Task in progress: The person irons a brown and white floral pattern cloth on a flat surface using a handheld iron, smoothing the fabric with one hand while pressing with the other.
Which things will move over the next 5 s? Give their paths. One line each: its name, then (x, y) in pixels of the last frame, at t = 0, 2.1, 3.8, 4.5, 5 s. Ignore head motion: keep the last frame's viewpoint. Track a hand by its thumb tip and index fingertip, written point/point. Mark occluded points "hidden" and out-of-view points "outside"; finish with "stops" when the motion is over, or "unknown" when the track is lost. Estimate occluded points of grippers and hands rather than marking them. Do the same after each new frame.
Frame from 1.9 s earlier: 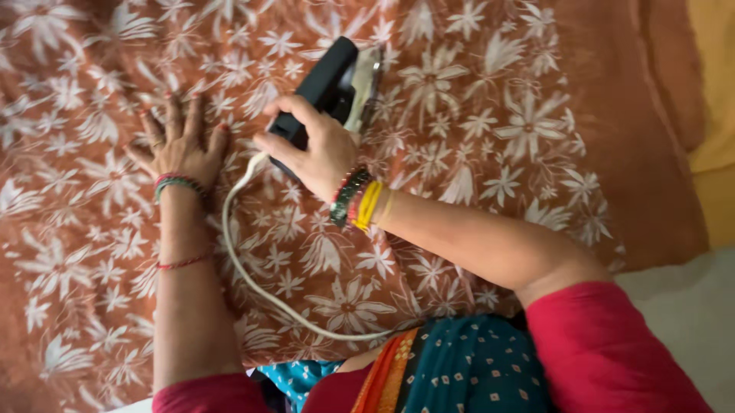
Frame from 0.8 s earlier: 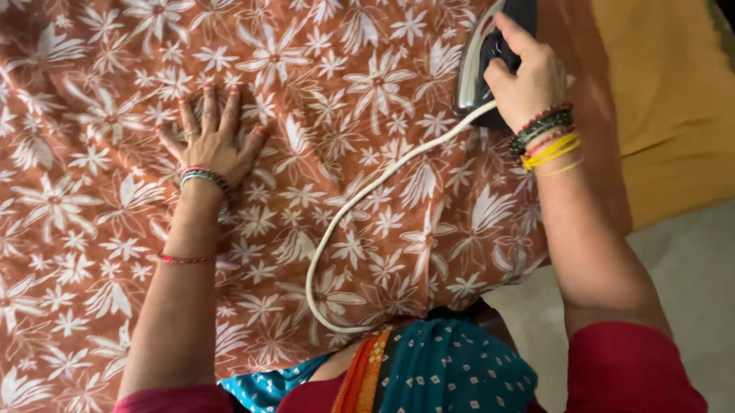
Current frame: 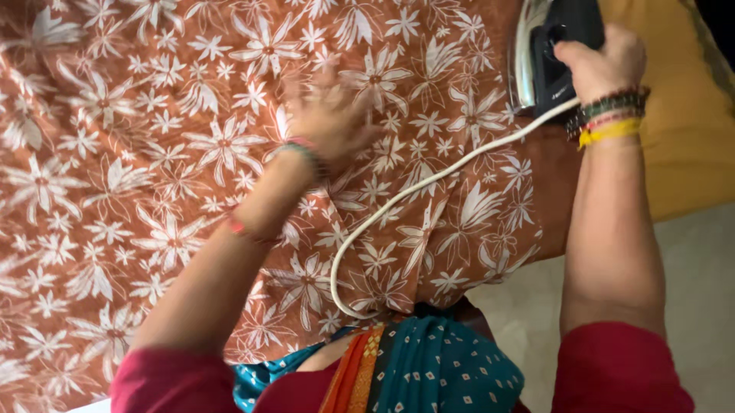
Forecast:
black and silver corded iron: (556, 48) (587, 93) hidden hidden hidden
brown and white floral cloth: (281, 161) (295, 208) (236, 180) (206, 174) (190, 187)
left hand: (377, 128)/(369, 93) (368, 245)/(360, 187) (142, 181)/(135, 151) (49, 227)/(39, 213) outside
right hand: (561, 55)/(578, 48) (669, 132)/(650, 135) (334, 144)/(327, 126) (125, 243)/(126, 232) (115, 241)/(103, 221)

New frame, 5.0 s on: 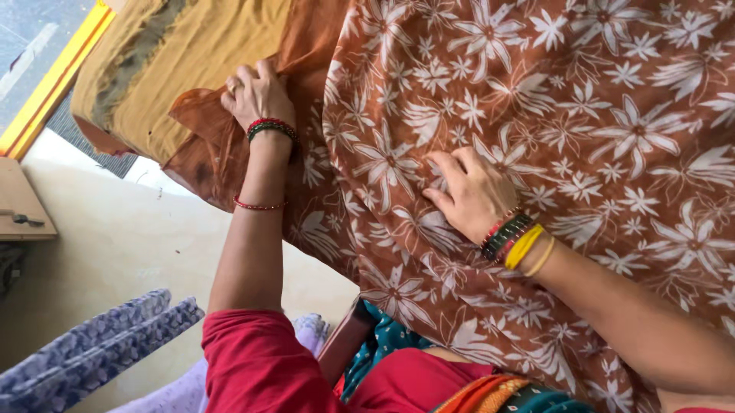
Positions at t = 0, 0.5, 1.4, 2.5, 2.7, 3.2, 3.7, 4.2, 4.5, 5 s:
brown and white floral cloth: (482, 166) (496, 153) (487, 157) (549, 189) (569, 197) (596, 214) (575, 224) (612, 193) stops
left hand: (277, 83)/(259, 65) (236, 68)/(210, 41) outside (580, 178)/(593, 136) (636, 248)/(653, 208) outside outside (680, 234)/(706, 161) (667, 234)/(694, 165) (668, 241)/(713, 171)
right hand: (424, 188)/(426, 167) (398, 192)/(393, 181) (462, 120)/(481, 66) (593, 212)/(612, 189) (621, 265)/(619, 250) outside outside outside outside outside

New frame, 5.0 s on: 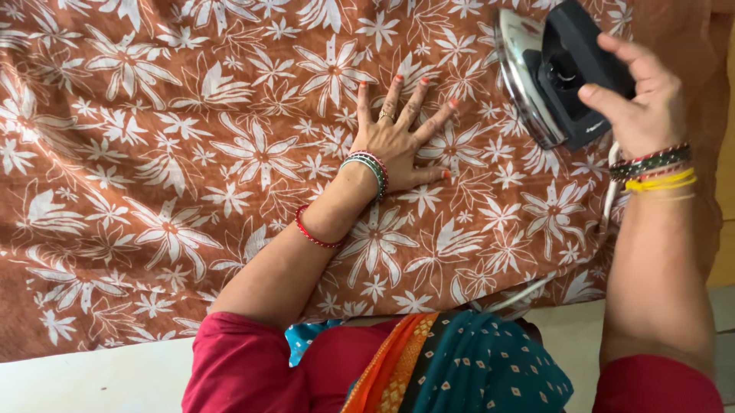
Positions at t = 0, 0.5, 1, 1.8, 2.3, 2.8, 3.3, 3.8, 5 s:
black and silver corded iron: (563, 76) (479, 80) (479, 51) (386, 72) (384, 70) (401, 78) (396, 69) (353, 62) (309, 40)
brown and white floral cloth: (356, 161) (356, 161) (356, 161) (356, 161) (356, 161) (356, 161) (356, 161) (356, 161) (305, 126)
left hand: (449, 175)/(455, 101) (456, 147)/(434, 74) (494, 125)/(455, 78) (422, 136)/(373, 88) (340, 89)/(309, 48) (281, 121)/(210, 54) (284, 140)/(200, 60) (286, 143)/(202, 62) outside
right hand: (586, 97)/(603, 50) (574, 61)/(577, 30) (555, 33)/(553, 28) (562, 34)/(561, 26) (557, 48)/(556, 40) (403, 107)/(427, 39) (407, 90)/(414, 39) (372, 82)/(370, 23) (325, 51)/outside

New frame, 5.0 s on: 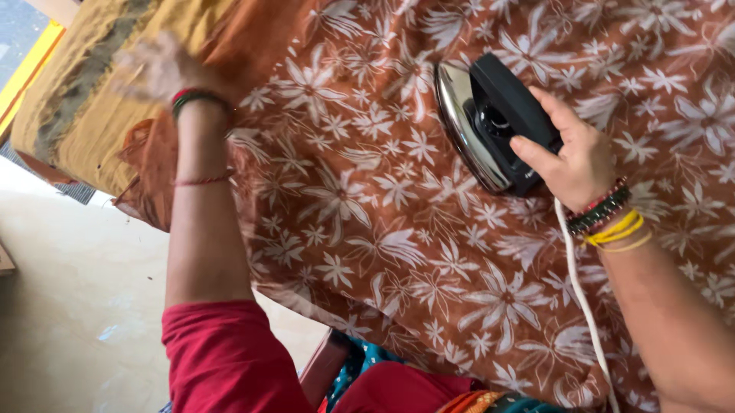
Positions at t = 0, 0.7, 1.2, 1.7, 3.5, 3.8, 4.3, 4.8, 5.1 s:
black and silver corded iron: (496, 122) (485, 110) (442, 92) (401, 87) (359, 84) (357, 96) (317, 131) (339, 123) (343, 111)
brown and white floral cloth: (442, 184) (436, 186) (430, 189) (430, 189) (427, 211) (435, 220) (436, 232) (460, 237) (460, 237)
right hand: (517, 141)/(535, 91) (512, 126)/(522, 76) (459, 106)/(474, 51) (418, 99)/(422, 45) (369, 73)/(380, 57) (355, 80)/(371, 67) (342, 145)/(350, 95) (433, 251)/(434, 198) (421, 235)/(423, 185)

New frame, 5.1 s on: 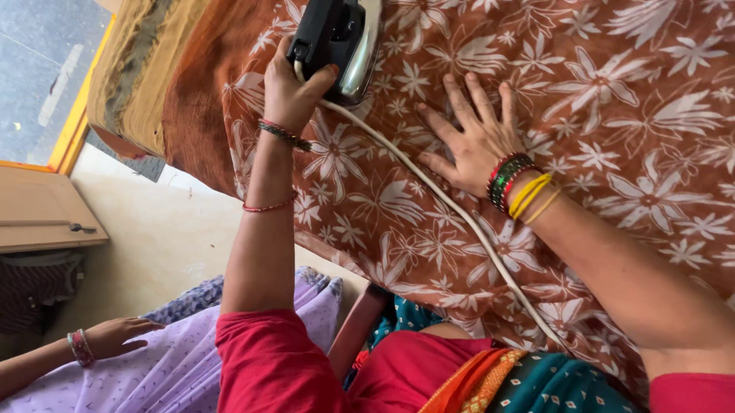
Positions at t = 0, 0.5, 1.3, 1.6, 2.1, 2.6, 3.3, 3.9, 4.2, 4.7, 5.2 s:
black and silver corded iron: (340, 41) (380, 64) (394, 73) (422, 81) (488, 84) (458, 89) (458, 89) (458, 89) (458, 89) (458, 89) (575, 76)
brown and white floral cloth: (465, 166) (465, 166) (465, 166) (465, 166) (465, 166) (465, 166) (581, 191) (463, 171) stops
left hand: (332, 73)/(317, 47) (344, 85)/(346, 74) (344, 75)/(344, 33) (346, 64)/(337, 29) (335, 65)/(325, 31) (309, 66)/(301, 36) (368, 76)/(363, 39) (388, 68)/(391, 32) (419, 77)/(421, 38) (421, 70)/(425, 34) (421, 67)/(418, 24)
right hand: (423, 157)/(423, 107) (421, 142)/(429, 102) (374, 62)/(358, 52) (411, 55)/(406, 50) (496, 58)/(483, 52) (556, 158)/(613, 99) outside unknown

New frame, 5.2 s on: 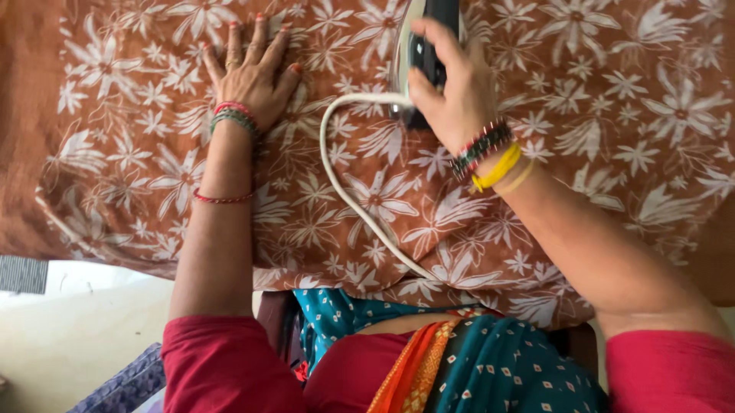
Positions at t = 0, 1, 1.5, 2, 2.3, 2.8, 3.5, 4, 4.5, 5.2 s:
black and silver corded iron: (430, 55) (562, 51) (562, 51) (562, 51) (550, 59) (707, 99) outside (720, 56) (731, 53) outside
brown and white floral cloth: (367, 149) (485, 130) (474, 119) (449, 163) stops
left hand: (298, 69)/(284, 27) (323, 56)/(317, 38) (463, 83)/(465, 34) (473, 87)/(481, 39) (469, 93)/(476, 47) (465, 91)/(457, 43) (579, 224)/(597, 169) (584, 240)/(603, 192) (588, 212)/(614, 165) (569, 229)/(595, 186)
right hand: (415, 77)/(420, 26) outside outside unknown

